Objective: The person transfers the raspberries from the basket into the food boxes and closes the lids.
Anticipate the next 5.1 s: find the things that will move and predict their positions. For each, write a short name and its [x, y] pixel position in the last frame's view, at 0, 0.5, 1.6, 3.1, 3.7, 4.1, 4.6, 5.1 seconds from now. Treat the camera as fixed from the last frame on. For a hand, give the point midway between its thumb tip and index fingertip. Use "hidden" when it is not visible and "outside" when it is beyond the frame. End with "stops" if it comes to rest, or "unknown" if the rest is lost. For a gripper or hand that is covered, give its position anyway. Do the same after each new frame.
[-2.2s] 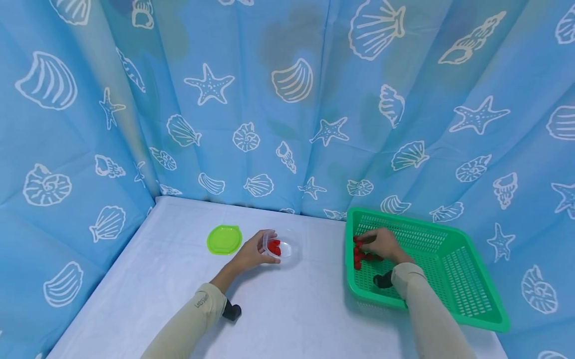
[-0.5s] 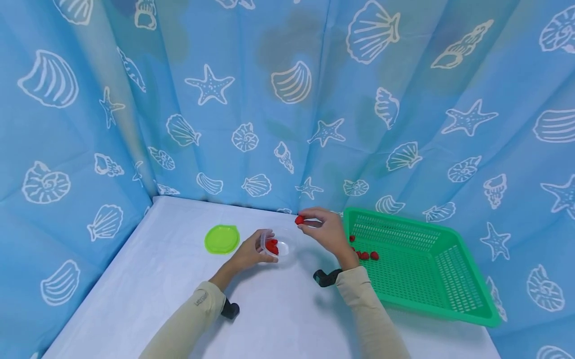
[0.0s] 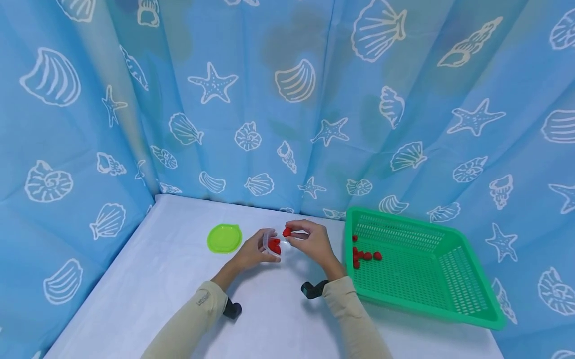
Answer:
red raspberry: [287, 232] [279, 242] [278, 243] hidden hidden hidden hidden hidden
right hand: [291, 229] [283, 239] [281, 241] [366, 220] [377, 243] [379, 250] stops

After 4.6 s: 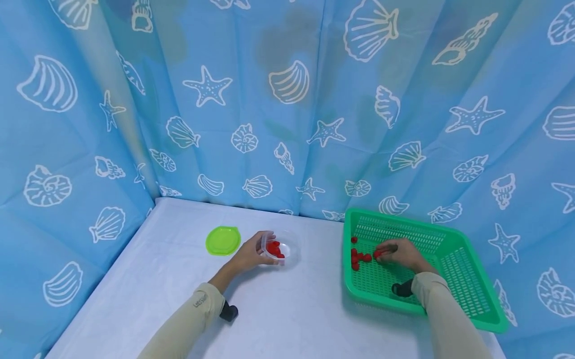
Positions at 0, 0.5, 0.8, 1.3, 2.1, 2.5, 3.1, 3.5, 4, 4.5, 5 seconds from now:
red raspberry: [378, 255] [377, 254] [375, 254] [371, 238] [332, 215] [310, 217] [285, 228] [283, 237] [275, 242] [274, 241] hidden
right hand: [378, 250] [377, 250] [375, 250] [370, 235] [335, 213] [313, 216] [288, 225] [286, 232] [278, 238] [276, 238] [289, 223]

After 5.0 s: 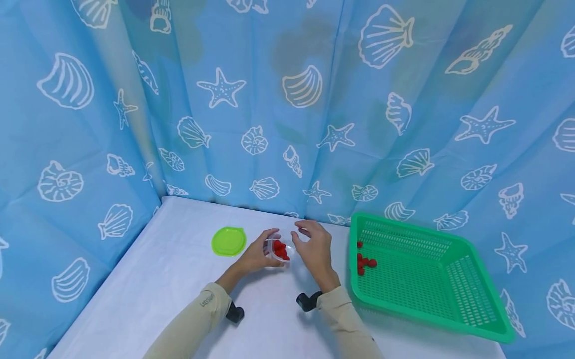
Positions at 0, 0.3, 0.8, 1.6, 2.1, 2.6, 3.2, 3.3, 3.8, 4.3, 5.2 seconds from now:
red raspberry: [373, 263] [373, 263] [373, 263] [373, 262] [373, 261] [374, 261] [371, 248] [371, 243] [353, 226] [321, 220] [293, 241]
right hand: [297, 225] [327, 209] [368, 223] [374, 256] [373, 257] [372, 259] [370, 247] [369, 242] [353, 225] [322, 221] [296, 239]

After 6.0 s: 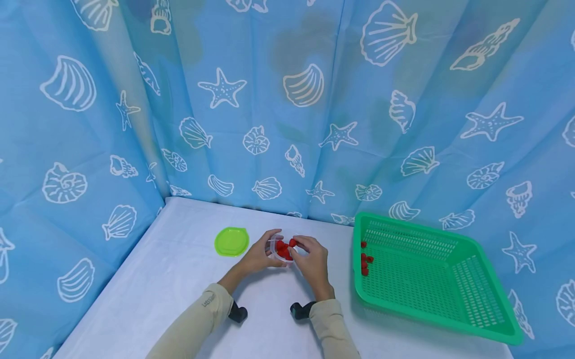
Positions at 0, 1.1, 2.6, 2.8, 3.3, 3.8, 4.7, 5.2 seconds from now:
red raspberry: [293, 242] [297, 256] stops
red raspberry: [364, 244] [364, 244] [364, 244] [364, 244] [364, 245] [364, 244] [367, 230] [371, 222]
right hand: [295, 239] [303, 227] [368, 240] [365, 242] [364, 241] [364, 242] [367, 228] [370, 220]

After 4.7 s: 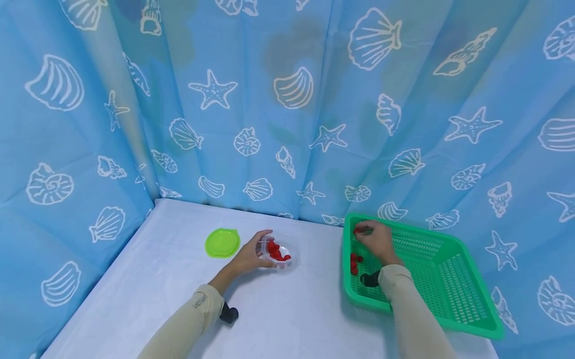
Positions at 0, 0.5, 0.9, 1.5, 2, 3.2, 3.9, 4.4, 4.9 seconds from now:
red raspberry: [357, 230] [360, 221] [351, 216] [340, 211] [311, 221] [293, 242] [291, 245] [289, 250] [288, 255]
right hand: [357, 228] [360, 220] [350, 214] [341, 209] [311, 220] [296, 237] [294, 240] [293, 240] [310, 219]

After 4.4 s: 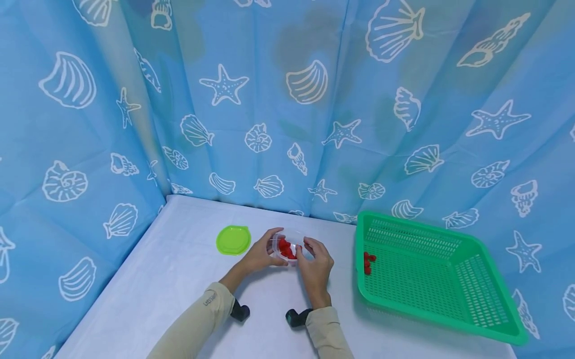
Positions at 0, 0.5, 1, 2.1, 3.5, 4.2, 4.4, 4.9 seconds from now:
red raspberry: [372, 258] [372, 258] [372, 258] [372, 258] [374, 249] [370, 226] [363, 220] [334, 219]
right hand: [304, 238] [323, 218] [373, 201] [376, 247] [374, 245] [369, 223] [362, 219] [335, 217]

